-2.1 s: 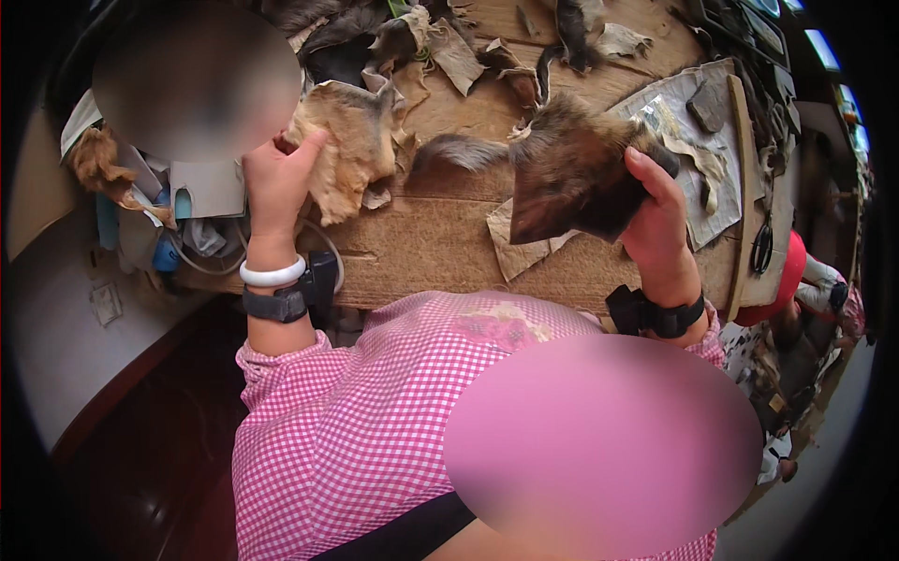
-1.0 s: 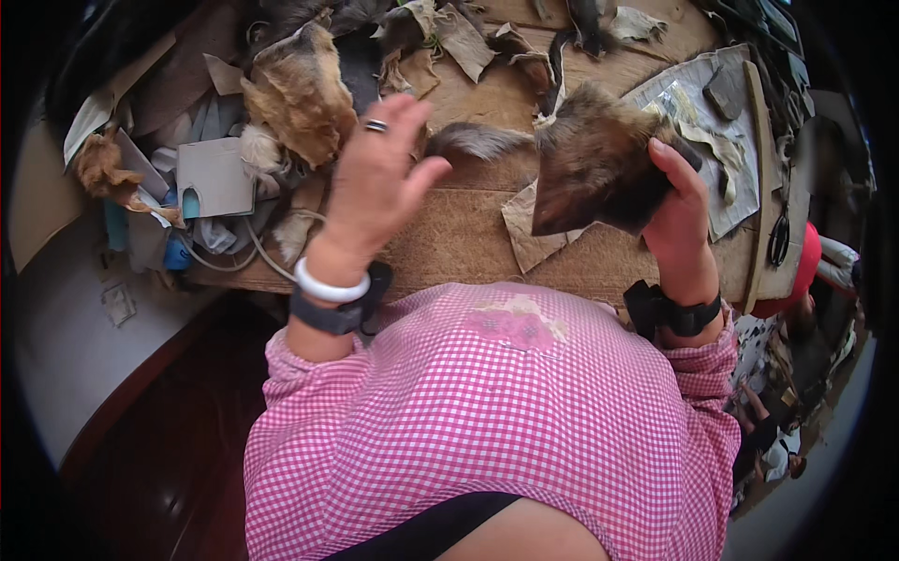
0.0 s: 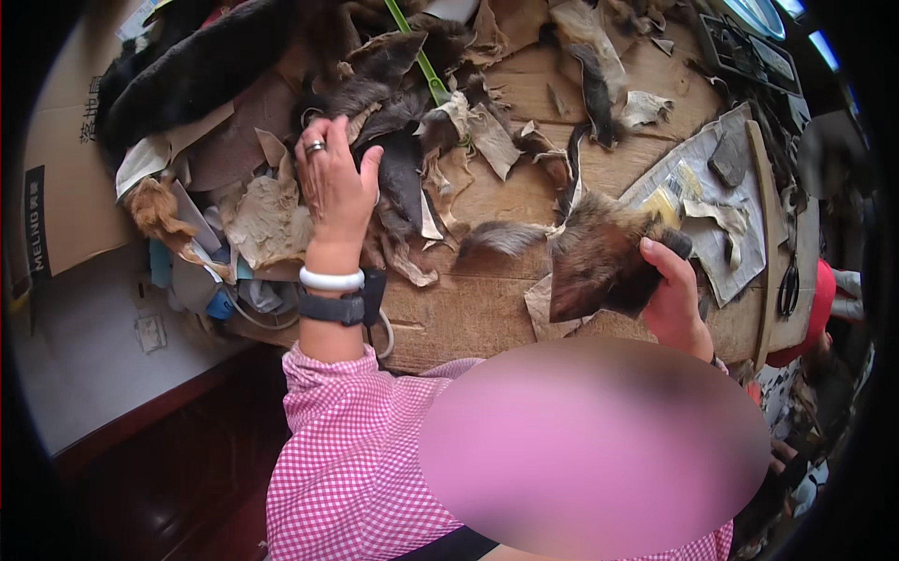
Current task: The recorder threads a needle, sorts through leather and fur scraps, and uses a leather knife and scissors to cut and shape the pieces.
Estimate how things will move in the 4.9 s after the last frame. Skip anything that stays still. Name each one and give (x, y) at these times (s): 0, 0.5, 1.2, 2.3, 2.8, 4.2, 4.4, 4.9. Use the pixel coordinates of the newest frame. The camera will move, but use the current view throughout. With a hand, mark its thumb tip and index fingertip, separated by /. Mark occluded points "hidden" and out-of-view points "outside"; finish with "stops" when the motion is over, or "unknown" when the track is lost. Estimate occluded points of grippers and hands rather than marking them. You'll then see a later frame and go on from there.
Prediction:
brown and black fur piece: (604, 258) (603, 262) hidden (587, 109) stops
long dark gray-brown fur piece: (351, 97) (411, 135) (444, 178) (457, 237) (463, 240) (546, 267) (566, 276) (590, 298)
left hand: (376, 160)/(349, 125) (370, 168)/(365, 134) (417, 217)/(411, 204) (343, 189)/(379, 152) (437, 218)/(402, 144) (472, 256)/(466, 192) (492, 281)/(499, 230) (514, 302)/(514, 277)
right hand: (644, 242)/(618, 229) (640, 247)/(618, 233) (632, 117)/(574, 108) (541, 288)/(531, 258) (540, 287)/(520, 263) (573, 260)/(555, 251) (601, 268)/(571, 258) (642, 296)/(635, 276)

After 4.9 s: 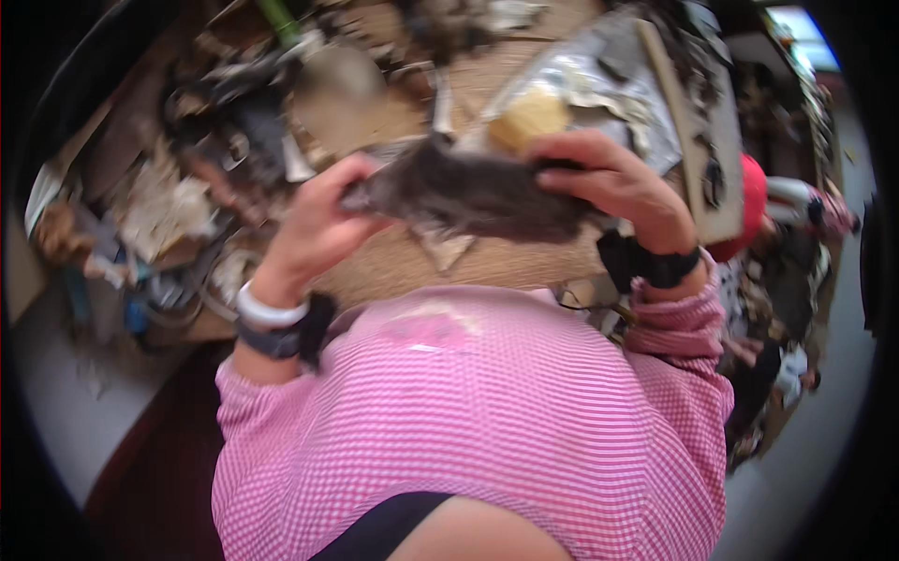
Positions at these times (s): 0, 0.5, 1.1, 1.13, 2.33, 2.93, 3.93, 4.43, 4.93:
long dark gray-brown fur piece: (471, 192) (455, 177) (467, 181) (467, 183) (471, 168) (405, 207) (351, 218) (362, 211) (357, 185)
black scissors: (712, 178) (723, 176) (735, 174) (732, 177) (693, 171) hidden (700, 188) stops
left hand: (393, 219)/(387, 193) (384, 249)/(383, 260) (375, 304)/(374, 303) (375, 306)/(373, 305) (420, 225)/(391, 210) (312, 258)/(316, 218) (300, 283)/(303, 230) (294, 248)/(307, 211) (296, 230)/(304, 199)
right hand: (533, 181)/(521, 163) (704, 146)/(705, 149) (714, 166)/(715, 163) (711, 171)/(709, 165) (680, 144)/(678, 151) (670, 149)/(666, 133) (331, 254)/(317, 221) (334, 229)/(326, 189) (330, 185)/(341, 168)

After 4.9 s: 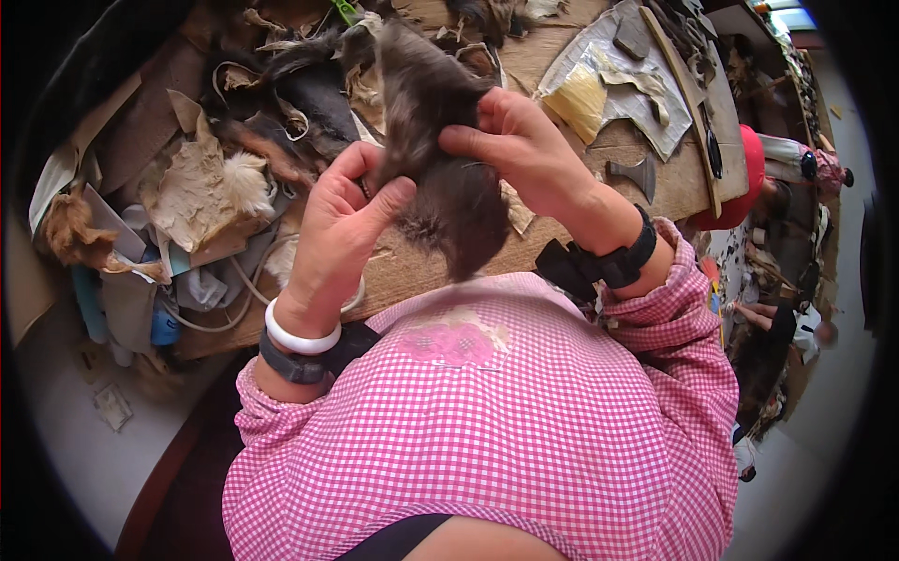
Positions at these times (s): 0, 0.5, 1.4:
long dark gray-brown fur piece: (438, 151) (224, 85) (210, 57)
left hand: (411, 180)/(410, 152) (228, 102)/(214, 91) (295, 90)/(288, 54)
right hand: (439, 138)/(440, 126) (448, 159)/(457, 158) (457, 194)/(464, 186)

